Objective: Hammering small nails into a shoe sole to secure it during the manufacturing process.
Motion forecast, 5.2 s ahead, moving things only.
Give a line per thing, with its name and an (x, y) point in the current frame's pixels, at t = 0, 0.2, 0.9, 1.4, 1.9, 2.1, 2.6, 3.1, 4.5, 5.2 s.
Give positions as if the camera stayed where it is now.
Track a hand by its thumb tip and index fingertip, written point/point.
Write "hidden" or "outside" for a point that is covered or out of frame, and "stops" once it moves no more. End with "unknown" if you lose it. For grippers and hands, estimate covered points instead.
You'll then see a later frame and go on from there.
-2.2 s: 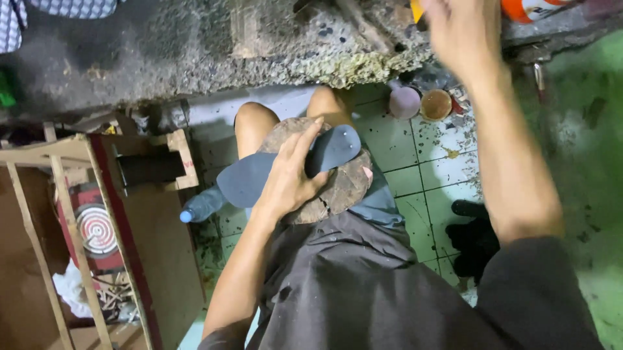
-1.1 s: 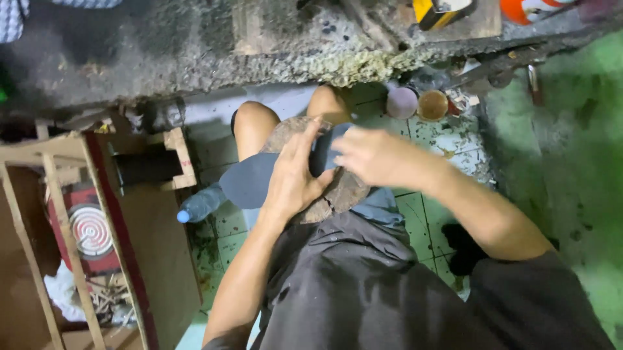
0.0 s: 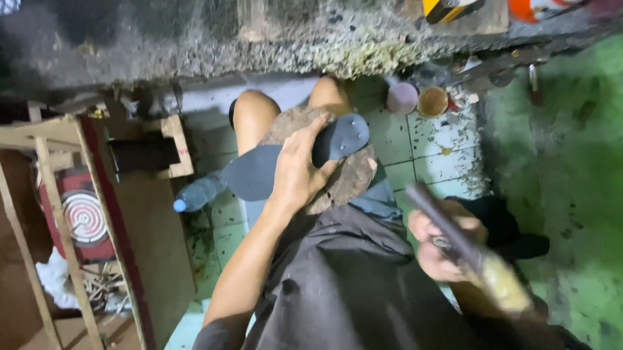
wooden-handled hammer: (467, 251) (393, 173) outside outside outside outside outside outside outside (393, 128)
left hand: (333, 161)/(324, 115) (334, 160)/(325, 114) (354, 155)/(330, 109) (351, 166)/(336, 119) (349, 163)/(336, 124) (327, 136)/(328, 124) (324, 138)/(324, 141) (325, 139)/(324, 139) (337, 169)/(317, 113) (336, 170)/(312, 104)
right hand: (391, 188)/(391, 186) (397, 191)/(401, 198) outside/(394, 12) outside (418, 14)/(406, 18) (340, 127)/(328, 116) (332, 140)/(327, 123) (333, 135)/(329, 133) (360, 14)/(373, 0) (401, 152)/(400, 152)

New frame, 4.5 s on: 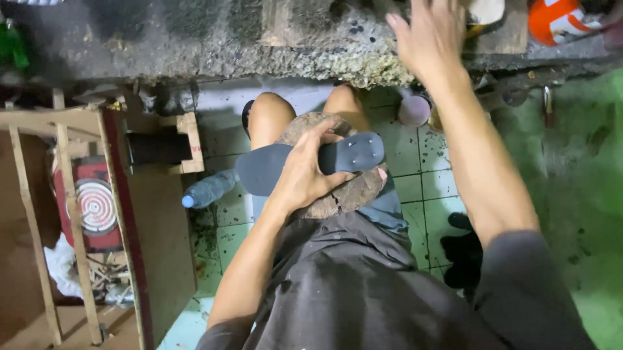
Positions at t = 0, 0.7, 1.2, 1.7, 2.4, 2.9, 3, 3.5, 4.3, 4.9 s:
dark shoe sole with heel: (307, 163) (307, 162) (307, 160) (308, 163) (308, 161) (300, 168) (299, 168) (304, 171) (500, 252) (461, 277)
wooden-handled hammer: (391, 14) (407, 142) (471, 224) (385, 158) outside (404, 20) stops
left hand: (348, 177)/(334, 121) (347, 178)/(329, 112) (349, 179)/(331, 113) (351, 177)/(337, 114) (350, 178)/(341, 117) (351, 177)/(342, 123) (349, 177)/(343, 122) (362, 192)/(370, 148) (513, 278)/(539, 238) (435, 226)/(436, 216)
right hand: (384, 28)/(397, 16) (414, 166)/(413, 166) (383, 186)/(393, 189) (398, 190)/(402, 190) (400, 31)/(417, 20) (340, 170)/(347, 132) (340, 164)/(349, 138) (380, 157)/(381, 162) (452, 270)/(474, 257) (476, 286)/(472, 287)

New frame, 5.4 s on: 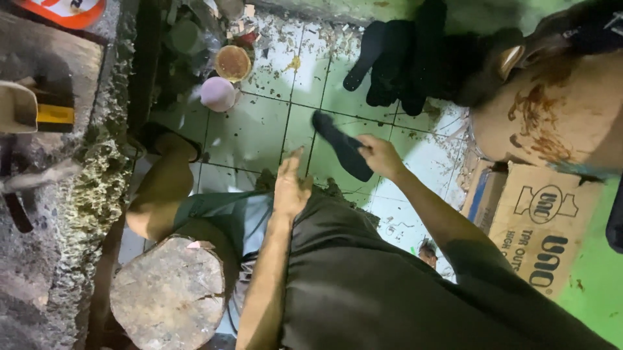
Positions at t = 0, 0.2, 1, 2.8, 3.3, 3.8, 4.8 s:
dark shoe sole with heel: (343, 146) (325, 166) (311, 113) (278, 100) stops
left hand: (309, 176)/(302, 151) (317, 177)/(314, 157) (291, 168)/(289, 165) (147, 306)/(148, 284) outside (152, 309)/(107, 303) (160, 303)/(97, 309)
right hand: (359, 151)/(357, 139) (340, 156)/(326, 148) (316, 119)/(316, 118) outside (5, 314)/(6, 308) (15, 103)/(5, 93) (142, 281)/(134, 285)

